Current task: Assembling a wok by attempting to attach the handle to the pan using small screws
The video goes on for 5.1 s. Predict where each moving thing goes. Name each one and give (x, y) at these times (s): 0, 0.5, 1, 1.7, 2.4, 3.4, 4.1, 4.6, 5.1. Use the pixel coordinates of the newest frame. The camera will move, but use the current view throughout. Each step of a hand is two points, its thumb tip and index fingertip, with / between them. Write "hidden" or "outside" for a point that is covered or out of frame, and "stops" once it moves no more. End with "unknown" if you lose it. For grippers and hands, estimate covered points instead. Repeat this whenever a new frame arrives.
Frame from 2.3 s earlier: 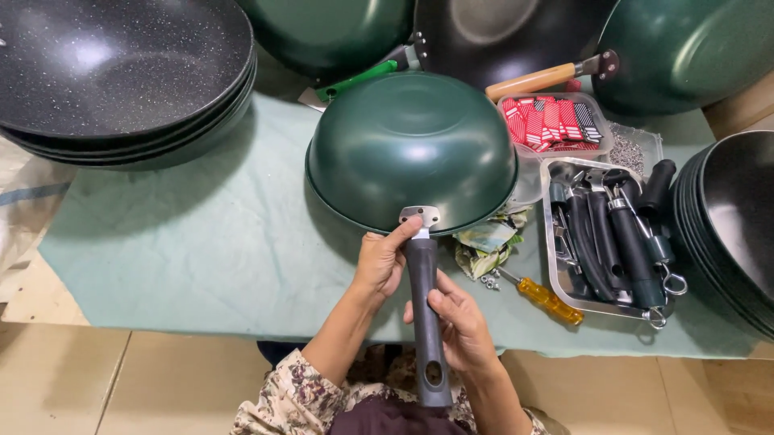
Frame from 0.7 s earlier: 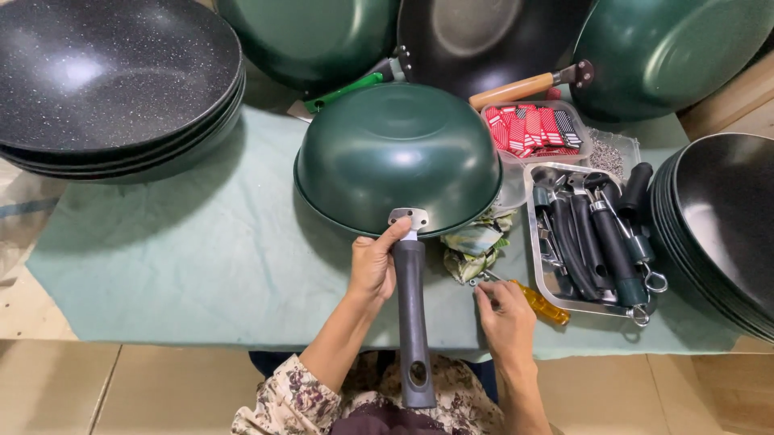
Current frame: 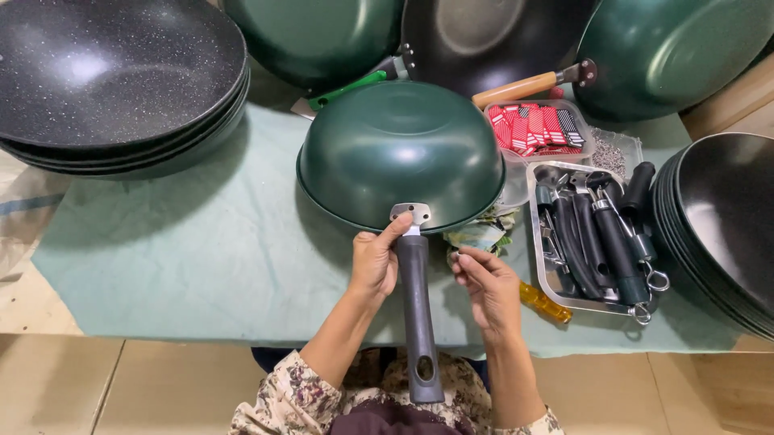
right hand: (461, 259)/(463, 249) (418, 220)/(424, 204) (417, 218)/(424, 198) (414, 220)/(419, 191) (462, 246)/(463, 220) (471, 258)/(475, 252) (425, 213)/(417, 209) (418, 203)/(417, 206) (412, 208)/(419, 209)

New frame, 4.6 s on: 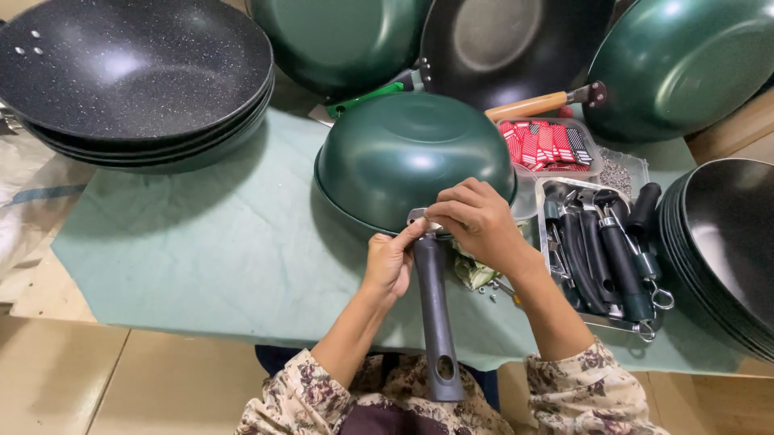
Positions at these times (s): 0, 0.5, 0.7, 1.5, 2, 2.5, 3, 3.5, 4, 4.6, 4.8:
right hand: (432, 208)/(431, 211) (426, 212)/(432, 214) (425, 216)/(432, 213) (458, 205)/(431, 217) (429, 210)/(428, 215) (429, 209)/(429, 215) (429, 213)/(434, 219) (488, 288)/(489, 285) (497, 307)/(496, 303) (461, 244)/(459, 243) (456, 237)/(456, 238)

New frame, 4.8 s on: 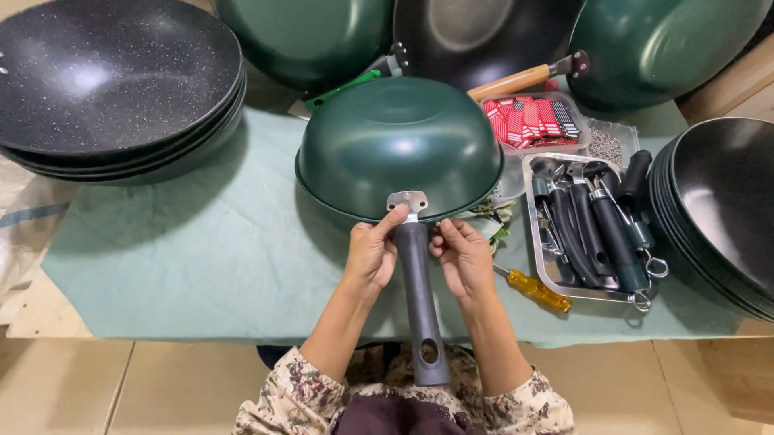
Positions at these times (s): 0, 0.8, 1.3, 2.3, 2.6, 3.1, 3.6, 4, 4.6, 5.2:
dark gray wok handle with metal bracket: (420, 291) (416, 298) (421, 303) (410, 306) stops
small silver nut: hidden hidden hidden hidden hidden hidden hidden (466, 277) (412, 217) (414, 218)
right hand: (442, 224)/(442, 225) (413, 213)/(412, 206) (416, 220)/(417, 205) (412, 219)/(417, 197) (427, 198)/(417, 198) (465, 224)/(457, 220) (475, 276)/(476, 271) (468, 281)/(474, 278) (415, 219)/(417, 212) (412, 222)/(423, 211)

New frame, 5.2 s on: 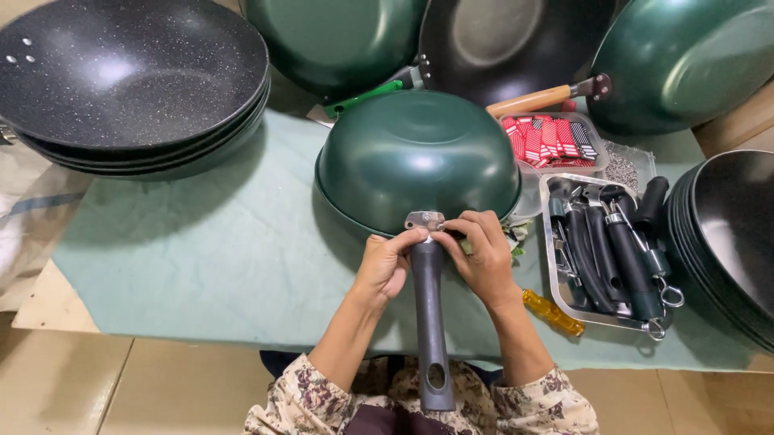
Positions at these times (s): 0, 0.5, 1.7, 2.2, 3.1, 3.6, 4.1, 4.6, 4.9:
left hand: (432, 233)/(422, 217) (427, 235)/(417, 219) (425, 234)/(415, 220) (426, 234)/(418, 221) (414, 229)/(414, 232) (412, 232)/(411, 241) (414, 231)/(414, 226) (410, 230)/(411, 222) (406, 228)/(405, 221)
right hand: (436, 230)/(449, 220) (450, 229)/(448, 217) (445, 226)/(445, 220) (445, 226)/(449, 217) (500, 290)/(507, 288) (491, 299)/(493, 298) (467, 279)/(469, 270) (428, 238)/(432, 227) (422, 231)/(424, 212)

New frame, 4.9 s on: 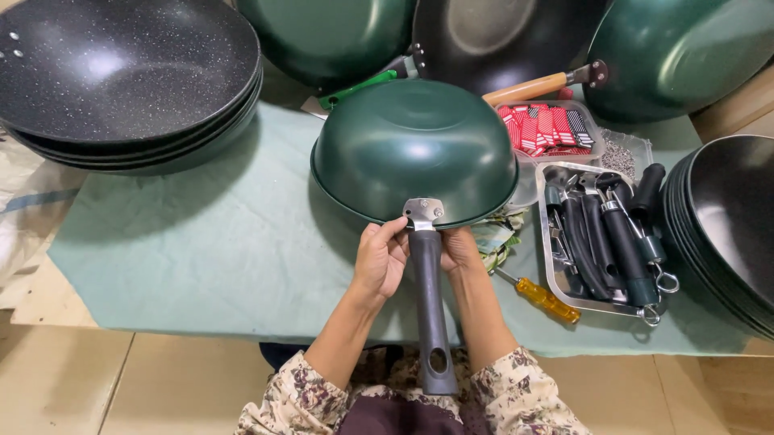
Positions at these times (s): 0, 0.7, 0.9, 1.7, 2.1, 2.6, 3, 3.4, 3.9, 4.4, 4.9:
left hand: (402, 223)/(401, 217) (406, 223)/(402, 215) (406, 224)/(399, 211) (402, 224)/(398, 225) (404, 224)/(394, 232) (405, 225)/(398, 218) (404, 225)/(397, 217) (403, 223)/(396, 217) (400, 221)/(393, 226) stops
right hand: (419, 226)/(421, 207) (448, 256)/(446, 239) (458, 274)/(455, 258) (447, 227)/(442, 214) (502, 264)/(492, 255) (489, 277)/(491, 277) (473, 247)/(474, 234) (413, 214)/(401, 212) (407, 217)/(400, 221) (404, 221)/(414, 226) (404, 224)/(413, 226)

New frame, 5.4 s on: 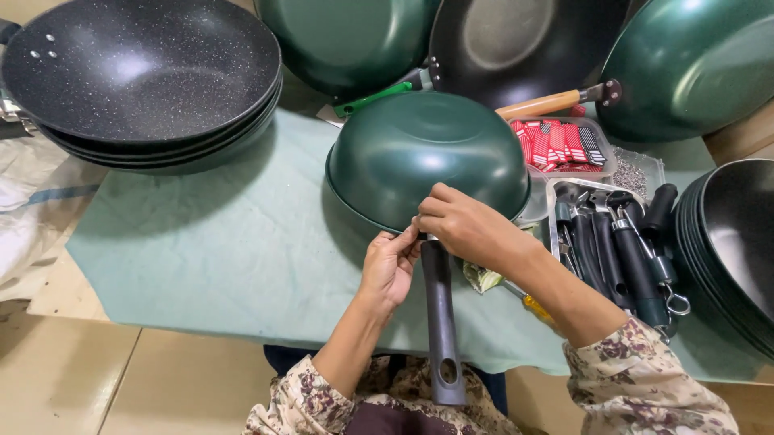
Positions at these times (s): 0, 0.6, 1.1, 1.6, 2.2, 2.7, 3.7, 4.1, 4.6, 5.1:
right hand: (419, 226)/(430, 231) (415, 221)/(428, 226) (419, 221)/(432, 225) (416, 220)/(431, 220) (416, 222)/(432, 226) (416, 225)/(429, 223) (418, 221)/(430, 223) (424, 223)/(422, 221) (446, 212)/(436, 228) (445, 211)/(437, 232)

